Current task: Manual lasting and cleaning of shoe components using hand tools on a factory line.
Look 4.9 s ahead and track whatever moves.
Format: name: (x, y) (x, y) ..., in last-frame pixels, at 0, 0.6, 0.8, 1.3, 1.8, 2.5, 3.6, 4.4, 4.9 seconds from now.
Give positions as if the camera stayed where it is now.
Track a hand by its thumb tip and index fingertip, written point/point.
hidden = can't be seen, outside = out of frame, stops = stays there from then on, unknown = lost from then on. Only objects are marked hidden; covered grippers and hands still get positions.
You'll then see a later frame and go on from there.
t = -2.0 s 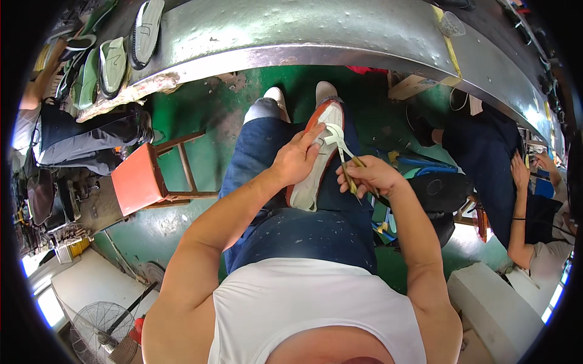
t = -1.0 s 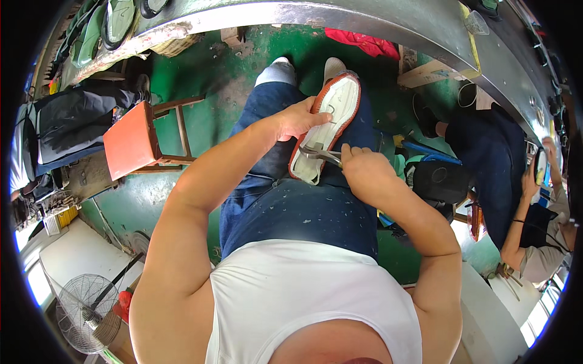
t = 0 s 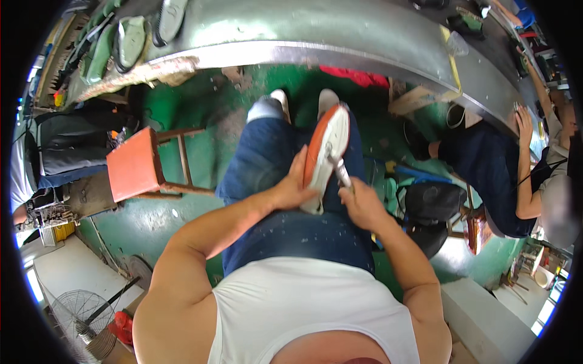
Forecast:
metal lasting pliers: (343, 174) (407, 69) (412, 43) (412, 61) (413, 67) (404, 42) (325, 154) (326, 141) (327, 150)
orange shoe on green last: (325, 157) (301, 7) outside outside stops
orange shoe on green last: hidden outside outside outside outside (301, 100) (286, 159) (289, 158) (294, 158)
left hand: (315, 186)/(301, 144) (282, 16)/outside outside outside outside (272, 150)/(270, 103) (292, 125)/(294, 93) (293, 117)/(297, 98) (300, 122)/(306, 100)
right hand: (341, 190)/(346, 186) (405, 86)/(419, 72) (413, 56)/(426, 46) (413, 70)/(426, 57) (413, 75)/(425, 59) (405, 56)/(418, 46) (323, 182)/(316, 173) (324, 159)/(324, 156) (331, 169)/(338, 157)

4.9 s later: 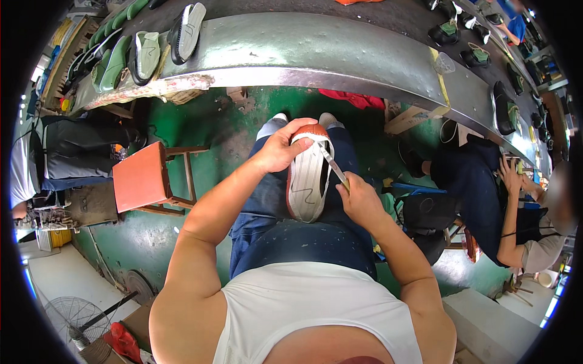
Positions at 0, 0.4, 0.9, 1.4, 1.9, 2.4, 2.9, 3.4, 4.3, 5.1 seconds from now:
metal lasting pliers: (335, 167) (342, 168) (362, 153) (361, 166) (338, 184) (340, 175) (337, 182) (343, 179) (350, 167) (336, 171)
orange shoe on green last: (308, 174) (313, 174) (322, 170) (325, 170) stops
left hand: (311, 142)/(316, 122) (322, 137)/(324, 123) (313, 153)/(334, 124) (312, 178)/(324, 152) (319, 199)/(319, 154) (316, 198)/(321, 154) (312, 198)/(315, 153) (312, 174)/(322, 161) (320, 169)/(327, 148) (314, 182)/(309, 164)
right hand: (339, 185)/(345, 174) (351, 189)/(357, 183) (346, 170)/(355, 169) (350, 182)/(358, 177) (360, 188)/(355, 174) (362, 176)/(355, 160) (347, 196)/(348, 186) (354, 195)/(359, 186) (354, 183)/(357, 181) (341, 182)/(346, 183)

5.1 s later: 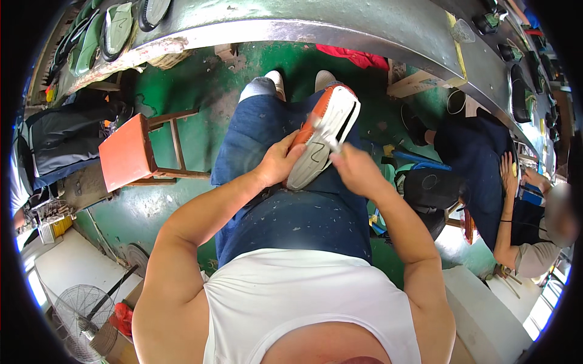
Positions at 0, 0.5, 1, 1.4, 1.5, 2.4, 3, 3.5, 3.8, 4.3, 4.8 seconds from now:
metal lasting pliers: (330, 141) (373, 159) (353, 153) (350, 142) (351, 136) (343, 152) (364, 132) (329, 158) (332, 156) (338, 182) (331, 189)
orange shoe on green last: (322, 136) (325, 120) (317, 135) (322, 142) (321, 141) (316, 143) (313, 142) (315, 147) (314, 140) (323, 143) (321, 144)
left hand: (304, 153)/(300, 131) (313, 139)/(317, 77) (308, 131)/(309, 124) (320, 132)/(307, 138) (319, 120)/(309, 127) (331, 120)/(329, 119) (333, 125)/(330, 122) (333, 128)/(331, 125) (322, 127)/(321, 112) (330, 143)/(321, 110) (320, 154)/(305, 115)
right hand: (335, 154)/(340, 154) (358, 176)/(357, 167) (356, 175)/(355, 169) (356, 157)/(357, 165) (355, 155)/(359, 162) (344, 162)/(333, 166) (361, 149)/(365, 156) (350, 177)/(351, 163) (339, 162)/(344, 156) (348, 199)/(354, 191) (342, 202)/(349, 198)

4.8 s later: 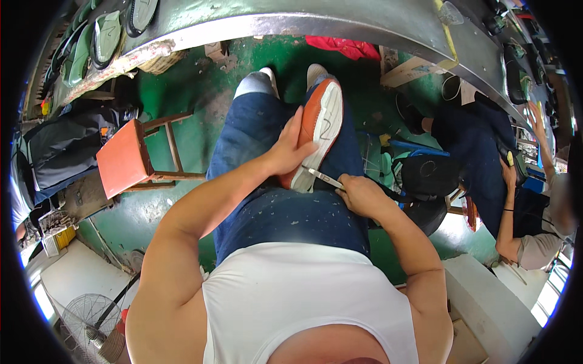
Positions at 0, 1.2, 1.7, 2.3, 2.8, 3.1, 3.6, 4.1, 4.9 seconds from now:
metal lasting pliers: (327, 179) (351, 155) (348, 144) (352, 142) (350, 142) (353, 141) (346, 141) (350, 141) (349, 154)
orange shoe on green last: (314, 134) (292, 126) outside outside outside outside stops
black shoe with white insole: (141, 15) (141, 15) (141, 15) (141, 15) (141, 15) (141, 15) outside outside (293, 140)
left hand: (313, 143)/(296, 106) (301, 93)/(303, 91) outside outside outside outside outside/(141, 2) outside (294, 103)/(300, 81)
right hand: (339, 192)/(346, 187) (353, 158)/(344, 166) (353, 146)/(340, 159) (357, 142)/(344, 156) (356, 142)/(343, 158) (359, 142)/(345, 158) (352, 141)/(338, 156) (356, 141)/(341, 155) (338, 174)/(336, 163)

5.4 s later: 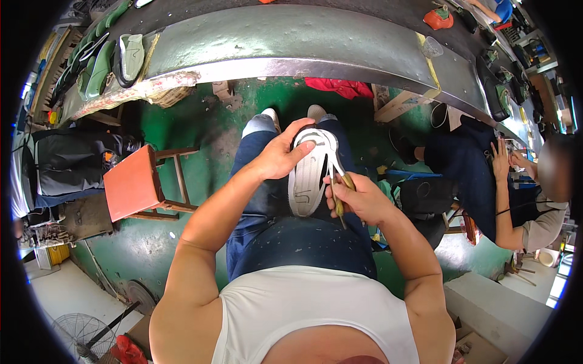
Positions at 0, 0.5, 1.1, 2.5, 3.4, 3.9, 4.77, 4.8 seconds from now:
metal lasting pliers: (336, 175) (333, 169) (351, 147) (346, 160) (317, 184) (326, 157) (341, 154) (337, 165)
black shoe with white insole: (311, 171) (307, 172) (327, 188) (319, 171) (312, 168) (312, 164) (320, 169) (321, 168)
left hand: (312, 145)/(314, 123) (308, 144)/(311, 125) (323, 204)/(327, 162) (302, 179)/(314, 163) (289, 155)/(300, 158) (299, 160)/(298, 143) (311, 181)/(299, 163) (311, 183)/(298, 162)
right hand: (335, 184)/(327, 184) (341, 187)/(345, 179) (341, 166)/(336, 152) (338, 179)/(342, 171) (322, 199)/(327, 193) (329, 171)/(335, 167) (340, 161)/(344, 167) (338, 167)/(343, 171)

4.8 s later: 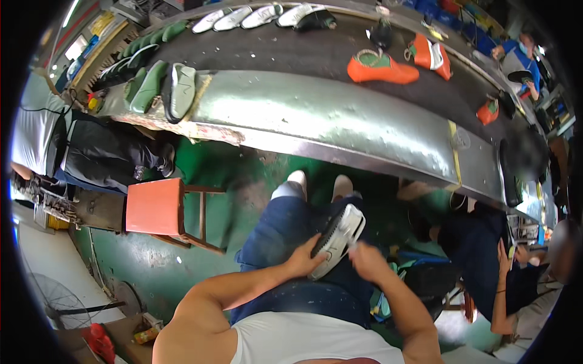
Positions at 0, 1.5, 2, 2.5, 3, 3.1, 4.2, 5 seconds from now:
metal lasting pliers: (352, 244) (353, 251) (359, 240) (357, 237) (344, 244) (345, 244) (353, 247) (347, 256)
left hand: (325, 256)/(317, 234) (331, 230)/(323, 232) (335, 233)/(327, 238) (331, 215)/(333, 222) (332, 220)/(333, 217) (334, 220)/(333, 215) (338, 225)/(330, 221) (341, 228)/(334, 224)
right hand: (352, 247)/(356, 250) (353, 268)/(357, 269) (367, 256)/(374, 257) (361, 250)/(371, 253) (340, 256)/(347, 259) (341, 256)/(347, 259) (359, 249)/(355, 258) (357, 268)/(361, 262)

